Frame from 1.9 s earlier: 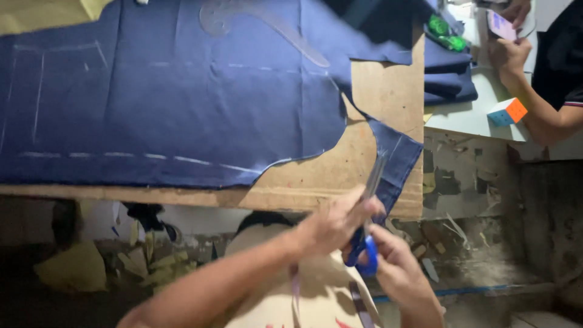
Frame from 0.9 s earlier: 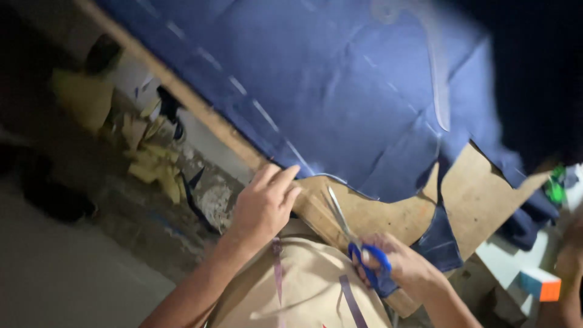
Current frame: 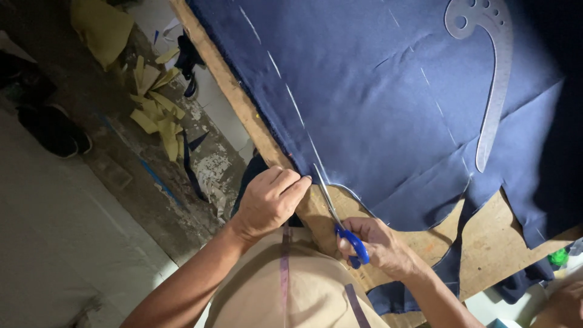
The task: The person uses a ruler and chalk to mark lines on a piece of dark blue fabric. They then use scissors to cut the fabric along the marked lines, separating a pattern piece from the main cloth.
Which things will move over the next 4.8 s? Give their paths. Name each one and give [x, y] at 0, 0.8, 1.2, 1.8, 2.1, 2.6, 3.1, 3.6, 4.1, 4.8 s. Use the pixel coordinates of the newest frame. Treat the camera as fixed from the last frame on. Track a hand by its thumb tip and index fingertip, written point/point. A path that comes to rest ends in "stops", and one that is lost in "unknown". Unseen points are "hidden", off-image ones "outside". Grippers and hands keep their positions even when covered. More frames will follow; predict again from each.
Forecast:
blue-handled scissors: [339, 225] [337, 214] [334, 207] [332, 197] [333, 195] [330, 191] [324, 176] [320, 165] [312, 149] [301, 123]
left hand: [303, 178]/[307, 179] [297, 175]/[306, 179] [297, 173]/[305, 179] [302, 176]/[306, 176] [297, 171]/[306, 174] [299, 175]/[305, 174] [300, 171]/[305, 171] [301, 174]/[309, 172] [289, 171]/[304, 165] [278, 181]/[297, 167]
right hand: [337, 243]/[348, 249] [332, 232]/[343, 237] [337, 231]/[342, 231] [334, 221]/[337, 222] [331, 214]/[339, 221] [324, 214]/[334, 212] [313, 198]/[334, 196] [311, 187]/[326, 187] [297, 170]/[318, 170] [287, 148]/[307, 146]

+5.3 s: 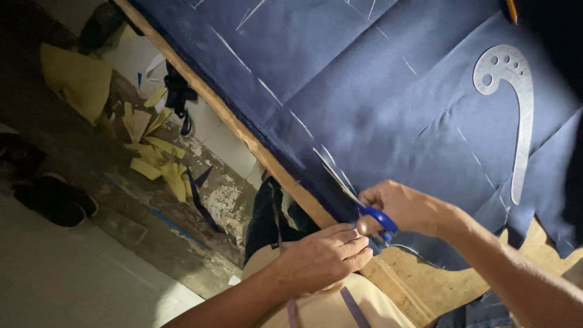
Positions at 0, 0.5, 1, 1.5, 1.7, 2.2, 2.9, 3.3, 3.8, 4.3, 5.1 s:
blue-handled scissors: [358, 202] [351, 192] [341, 182] [332, 165] [331, 163] [319, 149] [305, 133] [294, 127] [277, 110] [264, 94] [245, 74]
left hand: [351, 267]/[369, 252] [355, 261]/[369, 249] [355, 262]/[368, 249] [353, 261]/[368, 248] [349, 261]/[367, 248] [351, 261]/[362, 255] [299, 211]/[307, 182] [291, 202]/[306, 184] [289, 197]/[306, 183] [288, 192]/[306, 179] [289, 190]/[310, 173]
right hand: [352, 228]/[369, 227] [346, 219]/[360, 214] [337, 206]/[358, 201] [325, 191]/[346, 186] [319, 190]/[347, 181] [305, 176]/[336, 168] [290, 161]/[321, 156] [282, 155]/[311, 144] [265, 138]/[293, 128] [248, 125]/[281, 111] [229, 107]/[261, 98]

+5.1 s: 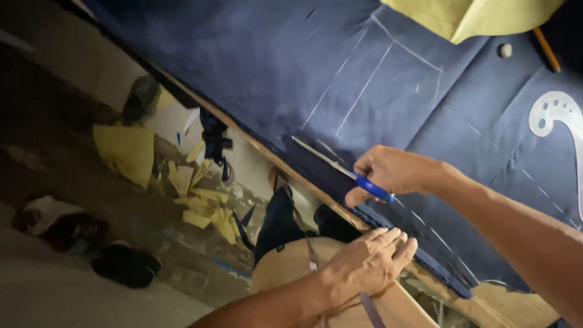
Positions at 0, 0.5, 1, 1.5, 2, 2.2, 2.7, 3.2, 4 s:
blue-handled scissors: [353, 176] [410, 259] [370, 260] [257, 238] [253, 206] [254, 204] [264, 194] [271, 185] [289, 153]
left hand: [399, 261]/[414, 243] [390, 268]/[398, 253] [357, 217]/[364, 190] [269, 126]/[252, 128] [261, 146]/[270, 133] [264, 144]/[269, 133] [260, 148]/[266, 132] [256, 148]/[266, 133] [257, 142]/[269, 131]
right hand: [345, 205]/[371, 194] [393, 292]/[411, 274] [356, 299]/[338, 277] [249, 248]/[241, 261] [236, 209]/[240, 227] [236, 208]/[241, 227] [247, 196]/[246, 217] [255, 185]/[254, 204] [272, 158]/[277, 175]

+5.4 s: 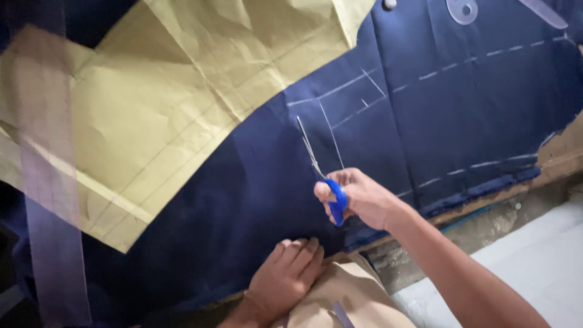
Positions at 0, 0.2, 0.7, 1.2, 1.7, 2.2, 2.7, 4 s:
blue-handled scissors: [324, 178] [323, 178] [319, 161] [366, 233] [528, 265] outside outside outside
left hand: [324, 265]/[322, 250] [329, 267]/[322, 249] [328, 266]/[324, 250] [325, 264]/[322, 246] [414, 269]/[428, 241] [414, 259]/[415, 255] outside outside
right hand: [314, 189]/[329, 200] [312, 188]/[330, 198] [304, 168]/[324, 182] [360, 264]/[369, 262] [509, 294]/[506, 288] outside outside outside

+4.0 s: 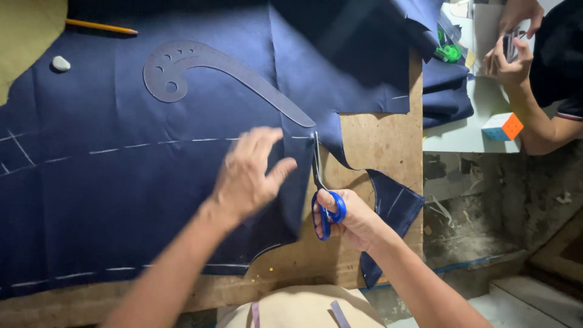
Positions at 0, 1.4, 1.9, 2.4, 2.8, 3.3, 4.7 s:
blue-handled scissors: [321, 189] [317, 187] [317, 187] [331, 190] [357, 148] [360, 131] [338, 130]
left hand: [294, 161]/[281, 130] [288, 169]/[290, 150] [283, 167]/[295, 149] [293, 175]/[303, 153] [324, 194]/[312, 162] [321, 191]/[309, 163] [319, 191]/[309, 163]
right hand: [317, 191]/[316, 210] [299, 192]/[311, 207] [298, 194]/[310, 210] [315, 194]/[329, 208] [358, 173]/[380, 160] [375, 157]/[382, 138] [354, 154]/[364, 131]

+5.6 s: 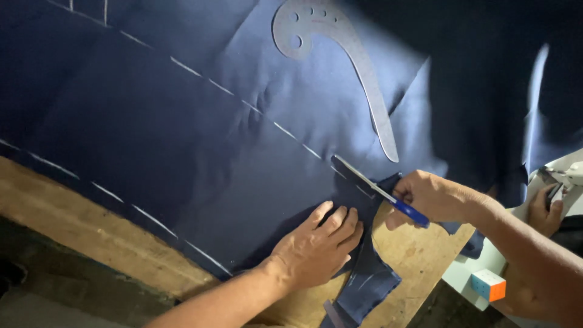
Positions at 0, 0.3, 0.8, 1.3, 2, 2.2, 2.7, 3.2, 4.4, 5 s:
blue-handled scissors: [388, 197] [376, 187] [364, 174] [352, 166] [329, 147] [330, 147] [314, 130] [295, 117] [263, 97] [242, 82]
left hand: [350, 254]/[361, 223] [348, 253]/[360, 223] [345, 252]/[358, 223] [342, 253]/[358, 224] [340, 252]/[358, 221] [340, 250]/[358, 222] [338, 251]/[356, 222] [338, 252]/[356, 223] [225, 194]/[225, 123] [225, 194]/[225, 122]
right hand: [385, 228]/[406, 219] [373, 218]/[398, 202] [361, 209]/[388, 188] [351, 197]/[372, 182] [328, 177]/[351, 163] [327, 178]/[353, 160] [309, 164]/[338, 143] [291, 147]/[317, 136] [261, 132]/[284, 115] [240, 119]/[269, 94]

